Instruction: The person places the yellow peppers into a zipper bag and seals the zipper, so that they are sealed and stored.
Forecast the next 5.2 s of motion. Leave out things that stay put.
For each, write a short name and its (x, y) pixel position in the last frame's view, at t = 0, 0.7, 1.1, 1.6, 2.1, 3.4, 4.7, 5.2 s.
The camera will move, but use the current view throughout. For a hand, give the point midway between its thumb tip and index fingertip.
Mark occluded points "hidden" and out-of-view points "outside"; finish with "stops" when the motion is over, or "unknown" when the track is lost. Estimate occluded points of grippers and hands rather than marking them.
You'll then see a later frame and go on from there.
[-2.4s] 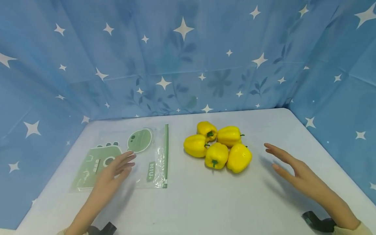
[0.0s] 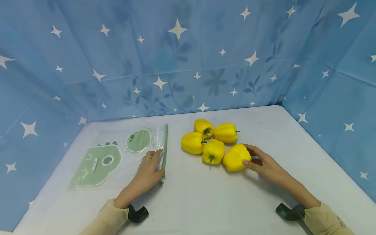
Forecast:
yellow bell pepper: (237, 158) (239, 157) (241, 157) (217, 150) (192, 144) (162, 153) (160, 154) (156, 155)
left hand: (165, 159) (163, 161) (164, 165) (164, 166) (162, 165) (156, 168) (153, 159) (152, 159)
right hand: (246, 153) (247, 153) (248, 152) (225, 146) (200, 142) (169, 152) (168, 156) (164, 157)

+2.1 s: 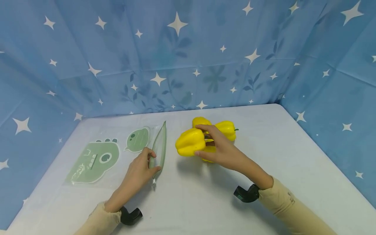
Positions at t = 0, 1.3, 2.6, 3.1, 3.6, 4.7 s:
clear zipper bag with green dinosaur print: (120, 154) (119, 154) (117, 160) (117, 160) (116, 162) (114, 163)
yellow bell pepper: (190, 142) (160, 151) (157, 152) (154, 154) (149, 154) (138, 155)
left hand: (159, 163) (154, 166) (150, 158) stops
right hand: (199, 140) (166, 150) (165, 155) (162, 155) (159, 159) (156, 162)

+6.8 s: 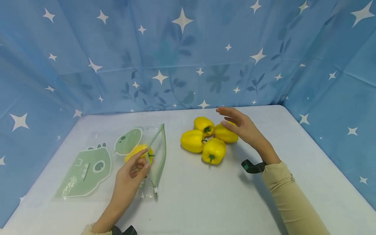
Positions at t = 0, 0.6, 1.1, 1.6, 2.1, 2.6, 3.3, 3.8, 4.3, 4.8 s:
yellow bell pepper: (226, 133) (226, 133) (229, 133) (230, 133) (231, 133) (230, 129) (223, 128) (212, 133) (208, 136) (201, 140)
right hand: (224, 115) (231, 117) (230, 123) (231, 127) (231, 128) (231, 123) (222, 122) (212, 127) (207, 130) (200, 135)

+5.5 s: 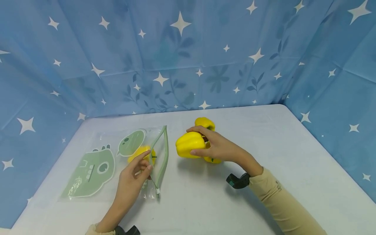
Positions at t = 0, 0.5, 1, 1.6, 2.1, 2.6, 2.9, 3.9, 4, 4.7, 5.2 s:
yellow bell pepper: (190, 145) (180, 154) (173, 159) (167, 168) (166, 168) (161, 166) (156, 163) (154, 160) (154, 160) (148, 160) (143, 160)
right hand: (192, 143) (181, 150) (175, 157) (171, 165) (170, 167) (163, 163) (158, 163) (162, 159) (162, 159) (159, 157) (157, 160)

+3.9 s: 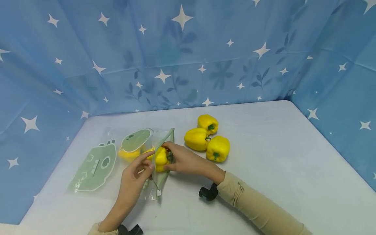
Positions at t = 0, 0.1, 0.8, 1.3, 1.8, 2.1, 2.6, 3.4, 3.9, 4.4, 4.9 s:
yellow bell pepper: (156, 159) (156, 159) (150, 158) (145, 159) (140, 160) (138, 161) stops
right hand: (164, 157) (164, 158) (162, 156) (159, 159) (156, 162) (155, 165) (154, 167) (154, 164) (158, 159) (165, 148) (185, 139)

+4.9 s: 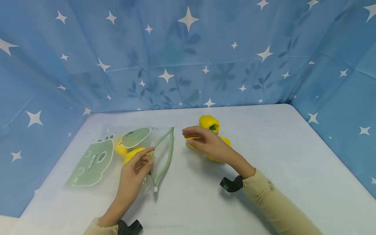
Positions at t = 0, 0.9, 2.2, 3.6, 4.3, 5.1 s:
yellow bell pepper: (220, 149) (220, 149) (219, 150) (215, 151) (201, 157) (189, 158)
right hand: (187, 138) (215, 136) (219, 145) (218, 149) (205, 149) (196, 152)

